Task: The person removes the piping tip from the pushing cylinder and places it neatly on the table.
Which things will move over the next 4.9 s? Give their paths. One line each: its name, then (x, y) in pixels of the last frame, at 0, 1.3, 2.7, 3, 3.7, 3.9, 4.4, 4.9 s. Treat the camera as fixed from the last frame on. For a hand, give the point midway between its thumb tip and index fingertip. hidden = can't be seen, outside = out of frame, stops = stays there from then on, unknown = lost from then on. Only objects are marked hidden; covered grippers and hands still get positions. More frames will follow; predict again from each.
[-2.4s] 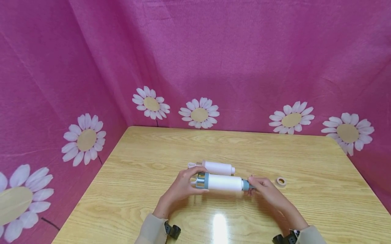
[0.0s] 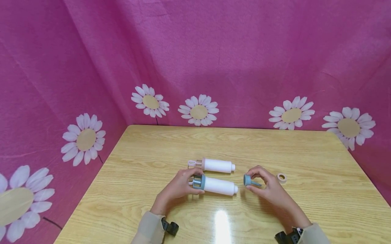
blue screw ring: (247, 180) (247, 180) (232, 180) (227, 180) (225, 182) stops
blue piping tip: (255, 184) (255, 183) (240, 184) (235, 184) (232, 183) (232, 183) stops
left hand: (206, 181) (205, 182) (217, 177) (222, 179) stops
right hand: (247, 178) (246, 178) (232, 177) (228, 178) (226, 181) (227, 179) (233, 181) (233, 181)

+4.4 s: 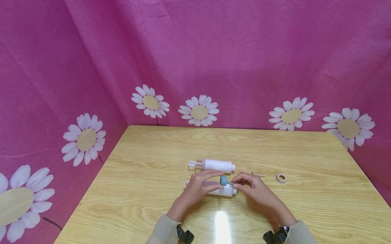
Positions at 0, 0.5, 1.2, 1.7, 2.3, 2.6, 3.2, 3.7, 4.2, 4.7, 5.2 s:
blue screw ring: (224, 180) (223, 182) (223, 185) (223, 183) (225, 184) (229, 184) (243, 184) (255, 185) (265, 186) (275, 188) (286, 191)
blue piping tip: (230, 182) (229, 182) (227, 185) (225, 183) (221, 183) (219, 182) (221, 181) (229, 183) (236, 184) (246, 185) (255, 187)
left hand: (225, 178) (224, 179) (223, 183) (223, 182) (223, 182) (221, 180) (222, 180) (229, 182) (236, 182) (247, 184) (255, 186)
right hand: (234, 181) (233, 181) (231, 183) (224, 181) (227, 181) (230, 181) (244, 182) (256, 182) (265, 183) (275, 185) (284, 188)

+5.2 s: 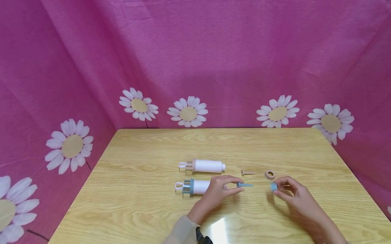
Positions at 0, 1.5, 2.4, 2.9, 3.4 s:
blue screw ring: (274, 187) (279, 192) stops
blue piping tip: (244, 185) (248, 188) (250, 191) stops
left hand: (243, 183) (248, 187) (251, 191) (248, 190) (248, 190)

